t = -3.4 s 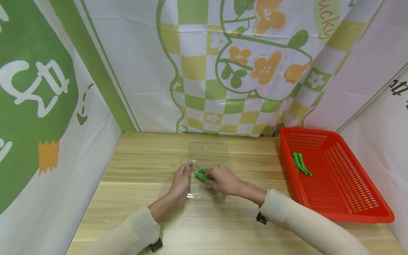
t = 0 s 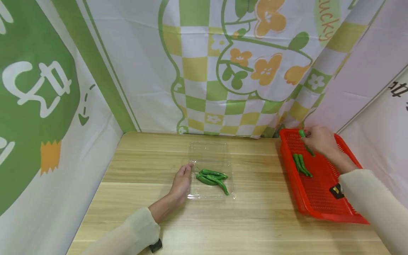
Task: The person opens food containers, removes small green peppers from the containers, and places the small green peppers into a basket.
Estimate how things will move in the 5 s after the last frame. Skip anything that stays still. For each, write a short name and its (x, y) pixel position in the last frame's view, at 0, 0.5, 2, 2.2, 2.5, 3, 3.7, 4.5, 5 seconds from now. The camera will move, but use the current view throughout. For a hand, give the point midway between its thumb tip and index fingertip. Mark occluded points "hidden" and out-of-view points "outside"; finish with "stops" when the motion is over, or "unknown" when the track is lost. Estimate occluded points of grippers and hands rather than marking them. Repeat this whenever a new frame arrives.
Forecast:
small green pepper: (306, 142) (314, 146) (308, 163) (307, 165) stops
right hand: (299, 140) (306, 144) (298, 161) (298, 160) (297, 160) (297, 160) (296, 153) (277, 147) (259, 148)

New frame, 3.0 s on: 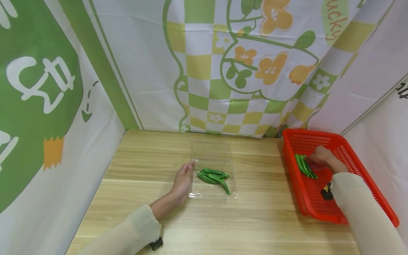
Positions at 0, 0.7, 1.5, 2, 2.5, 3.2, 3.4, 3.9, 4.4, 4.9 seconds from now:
long curved green pepper: (221, 181) (221, 181) (221, 181) (221, 181) (221, 181) (221, 181) (221, 181) (221, 181) (216, 179) (213, 178)
right hand: (299, 160) (299, 154) (280, 147) (261, 147) (242, 155) (222, 170) (218, 174) (212, 179) stops

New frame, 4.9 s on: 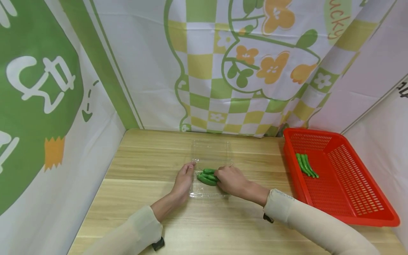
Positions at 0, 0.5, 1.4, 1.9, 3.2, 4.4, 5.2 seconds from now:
long curved green pepper: (214, 178) (214, 177) (228, 162) (241, 154) (280, 137) (314, 140) (318, 148)
right hand: (214, 179) (213, 176) (222, 164) (235, 158) (275, 142) (307, 143) (312, 150)

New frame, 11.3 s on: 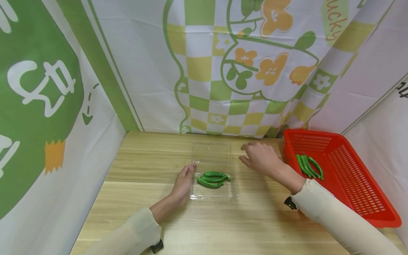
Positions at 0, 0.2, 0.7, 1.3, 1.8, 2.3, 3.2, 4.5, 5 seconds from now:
small green pepper: (209, 185) (209, 185) (209, 185) (209, 185) (205, 183) (203, 184) (204, 182) (226, 164) (248, 153)
right hand: (235, 153) (230, 157) (218, 168) (208, 181) (205, 185) (204, 186) (204, 184) (224, 168) (245, 158)

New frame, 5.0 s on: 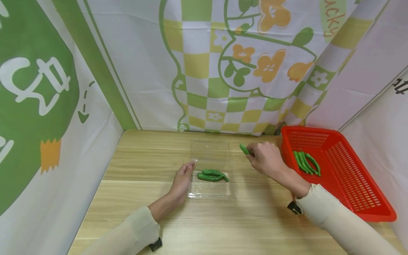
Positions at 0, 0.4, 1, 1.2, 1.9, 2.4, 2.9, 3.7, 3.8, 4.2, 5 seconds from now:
small green pepper: (246, 151) (269, 141) (299, 131) (304, 131) (318, 138) (319, 147) (320, 156) (318, 162) stops
right hand: (243, 156) (262, 143) (291, 133) (298, 135) (314, 142) (313, 147) (312, 154) (310, 159) (310, 159) (312, 159) (307, 150)

